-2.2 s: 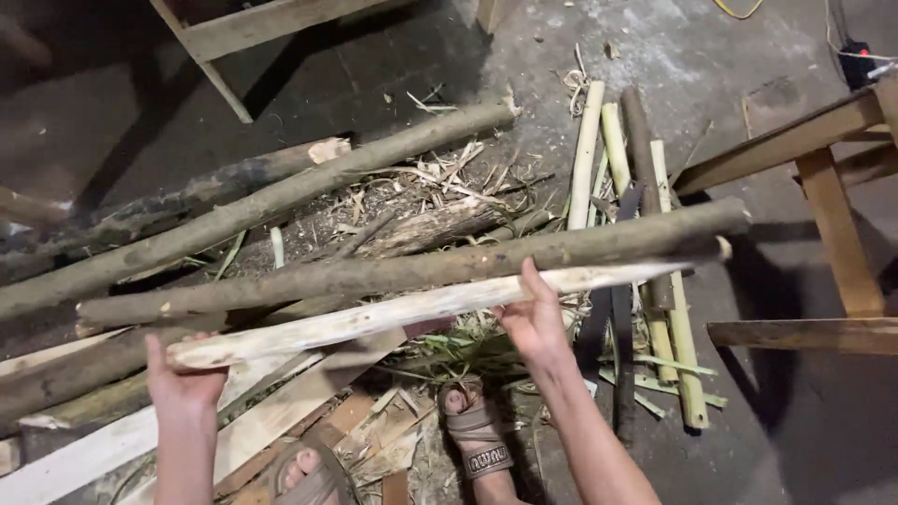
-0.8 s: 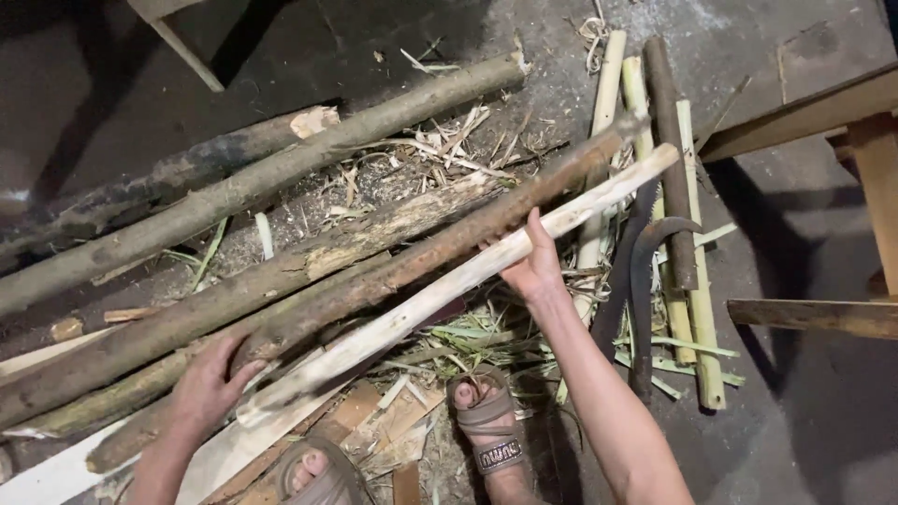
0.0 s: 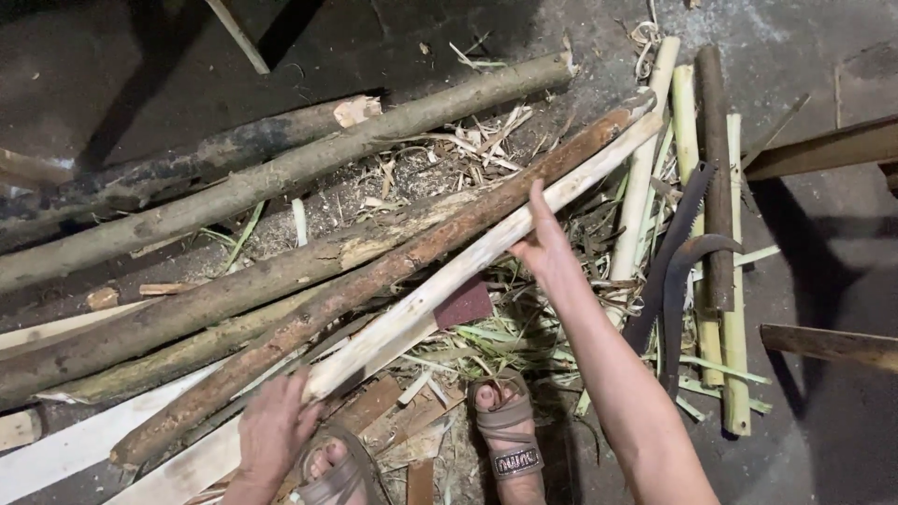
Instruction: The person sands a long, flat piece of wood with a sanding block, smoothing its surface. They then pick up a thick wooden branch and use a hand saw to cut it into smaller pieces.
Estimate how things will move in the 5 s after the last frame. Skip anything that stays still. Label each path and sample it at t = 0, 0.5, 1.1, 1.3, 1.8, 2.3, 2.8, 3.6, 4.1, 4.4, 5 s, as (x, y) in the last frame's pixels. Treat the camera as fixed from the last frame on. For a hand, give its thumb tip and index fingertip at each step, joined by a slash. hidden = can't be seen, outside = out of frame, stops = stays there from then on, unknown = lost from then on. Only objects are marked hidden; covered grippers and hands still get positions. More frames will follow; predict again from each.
pale peeled wooden stick: (484, 250) (481, 247) (478, 251) (464, 258) (462, 262) (460, 261) (447, 269) (467, 269) stops
left hand: (317, 401)/(302, 370) (314, 388)/(298, 361) (308, 380)/(283, 356) (291, 381)/(241, 362) (284, 400)/(236, 364) (283, 401)/(237, 364) (278, 411)/(227, 365) (247, 391)/(217, 362) stops
right hand: (539, 182)/(527, 194) (517, 192)/(528, 208) (504, 195)/(530, 209) (515, 195)/(530, 206) (540, 177)/(568, 193) (658, 129)/(672, 129) (646, 115)/(648, 110) (661, 129)/(646, 132) (657, 131)/(644, 133) (658, 127)/(648, 127) (642, 174)/(675, 171)

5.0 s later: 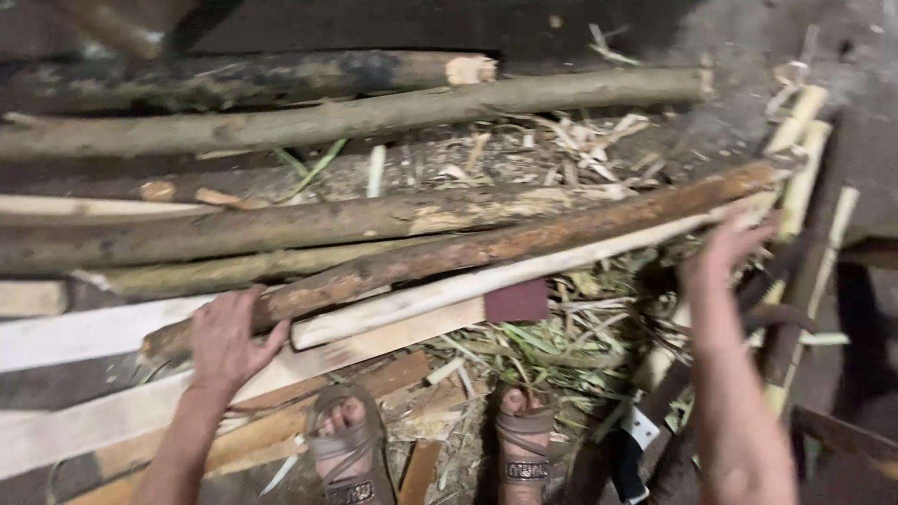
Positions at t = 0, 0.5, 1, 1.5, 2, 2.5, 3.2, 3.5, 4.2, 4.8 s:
pale peeled wooden stick: (533, 268) (533, 268) (579, 282) (788, 104) (771, 22) stops
reddish-brown branch with bark: (474, 248) (457, 241) (475, 227) (459, 235) (464, 230) (472, 226) (536, 175) (570, 121) (567, 127) (567, 119)
hand saw with black and white handle: (673, 382) (673, 382) (673, 382) (673, 382) (673, 382) (725, 331) (734, 335) (803, 323) (472, 224) (447, 216)
left hand: (286, 323)/(259, 289) (291, 317)/(264, 294) (285, 327)/(265, 306) (294, 334)/(273, 317) (289, 347)/(270, 323) (305, 349)/(285, 330) (351, 291)/(330, 285) (399, 214)/(368, 210) (414, 199)/(385, 206) (412, 198)/(390, 222)
right hand: (737, 210)/(772, 216) (609, 339)/(610, 324) (589, 272)/(589, 275) (889, 118)/outside (752, 388)/(770, 387) (640, 409)/(678, 406) (660, 434)/(707, 419) (669, 465)/(690, 450) (517, 359)/(531, 323) (494, 336)/(501, 302)

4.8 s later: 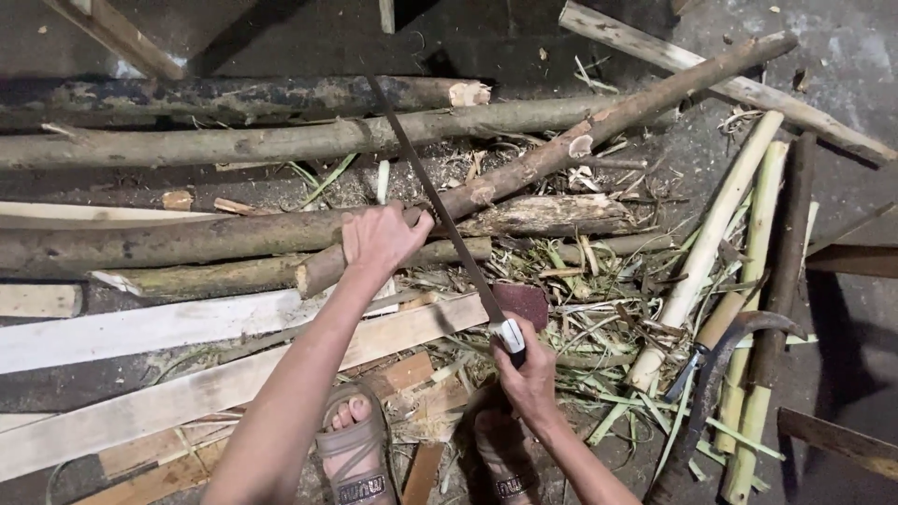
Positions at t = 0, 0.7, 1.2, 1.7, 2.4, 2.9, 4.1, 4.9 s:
hand saw with black and white handle: (452, 231) (444, 231) (444, 230) (445, 231) (449, 250) (447, 249) (447, 247) (421, 199)
left hand: (419, 215)/(397, 237) (419, 218)/(398, 232) (411, 239)/(395, 223) (389, 246)/(385, 223) (373, 240)/(384, 225) (375, 240)/(383, 223) (390, 249)/(389, 234) (373, 246)/(382, 228)
right hand: (492, 348)/(500, 314) (483, 349)/(492, 318) (480, 350)/(485, 319) (483, 353)/(487, 325) (486, 359)/(488, 333) (489, 366)/(492, 337) (481, 365)/(490, 340) (470, 310)/(476, 295)

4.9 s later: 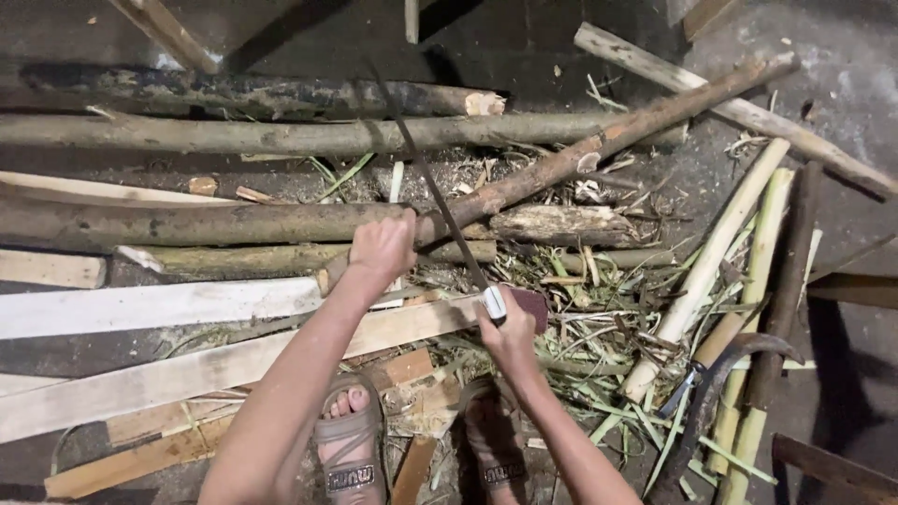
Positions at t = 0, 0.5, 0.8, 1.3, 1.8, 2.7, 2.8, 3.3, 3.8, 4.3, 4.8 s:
hand saw with black and white handle: (438, 199) (441, 207) (460, 240) (454, 231) (442, 208) (461, 244) (435, 198) (480, 269) (478, 263) (462, 216) (471, 250)
left hand: (389, 242)/(398, 226) (391, 244)/(398, 224) (394, 244)/(399, 228) (405, 244)/(404, 230) (406, 246)/(403, 233) (393, 240)/(401, 230) (400, 241)/(399, 232) (426, 267)/(409, 231) (394, 250)/(399, 237) (416, 250)/(401, 236) (417, 255)/(400, 239)
right hand: (480, 310)/(486, 295) (481, 323)/(487, 301) (499, 355)/(505, 332) (490, 349)/(499, 326) (477, 327)/(487, 306) (500, 357)/(500, 337) (478, 310)/(486, 292) (518, 393)/(526, 362) (512, 388)/(521, 359) (491, 341)/(500, 325) (500, 365)/(513, 337)

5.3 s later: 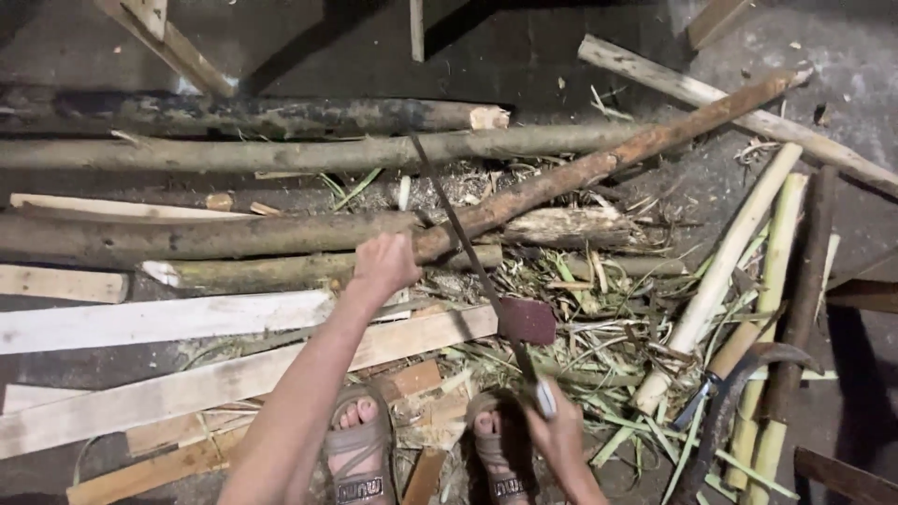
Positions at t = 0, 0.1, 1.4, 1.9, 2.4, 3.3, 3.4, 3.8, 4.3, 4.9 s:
reddish-brown branch with bark: (581, 171) (588, 164) (587, 166) (581, 170) (587, 172) (591, 164) (588, 164) (605, 176) (603, 161) (615, 172)
hand saw with black and white handle: (485, 281) (492, 283) (485, 280) (488, 285) (491, 288) (483, 263) (485, 263) (494, 268) (491, 261) (489, 224)
left hand: (435, 257)/(399, 253) (433, 255)/(401, 267) (420, 258)/(408, 256) (421, 255)/(406, 254) (430, 254)/(401, 258) (432, 288)/(424, 255) (429, 285)/(424, 271) (406, 259)/(415, 240) (410, 258)/(420, 234) (412, 250)/(424, 242)
right hand: (526, 398)/(529, 369) (531, 411)/(535, 382) (512, 393)/(528, 369) (517, 401)/(530, 374) (528, 407)/(531, 379) (522, 383)/(528, 353) (524, 386)/(531, 358) (525, 388)/(536, 360) (521, 384)/(527, 355) (522, 342)/(534, 318)

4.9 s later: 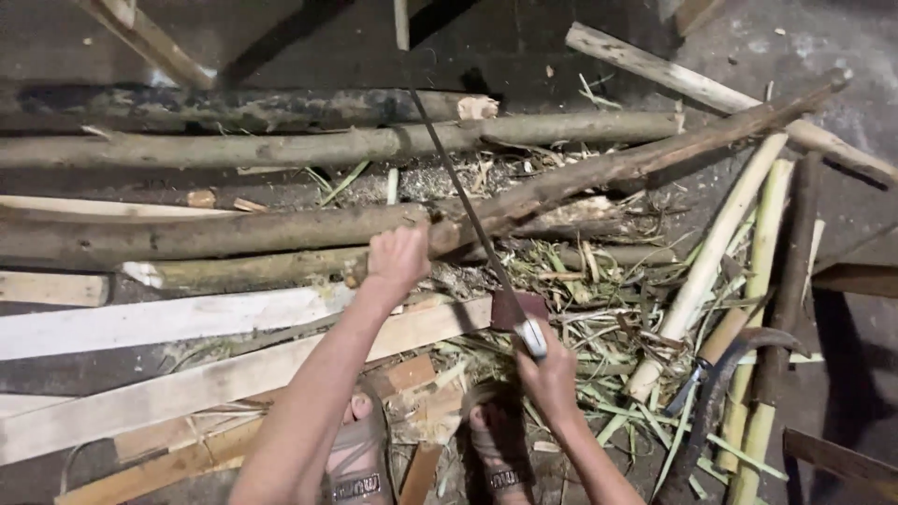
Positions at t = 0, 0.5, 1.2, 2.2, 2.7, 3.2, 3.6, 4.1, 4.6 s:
reddish-brown branch with bark: (596, 170) (595, 155) (593, 169) (590, 167) (574, 153) (591, 171) (593, 169) (597, 167) (597, 162)
hand saw with black and white handle: (474, 224) (472, 220) (486, 265) (486, 264) (491, 291) (505, 305) (478, 239) (484, 245) (479, 232)
left hand: (398, 253)/(410, 245) (396, 247)/(405, 244) (415, 255)/(409, 240) (398, 254)/(408, 231) (417, 253)/(397, 216) (414, 271)/(408, 247) (419, 266)/(408, 252) (413, 260)/(404, 251) (410, 257)/(402, 250)
right hand: (511, 341)/(522, 317) (516, 344)/(517, 322) (517, 379)/(531, 354) (523, 383)/(532, 354) (534, 412)/(539, 385) (548, 434)/(554, 403) (508, 366)/(521, 349) (509, 367)/(523, 347) (506, 363)/(514, 344)

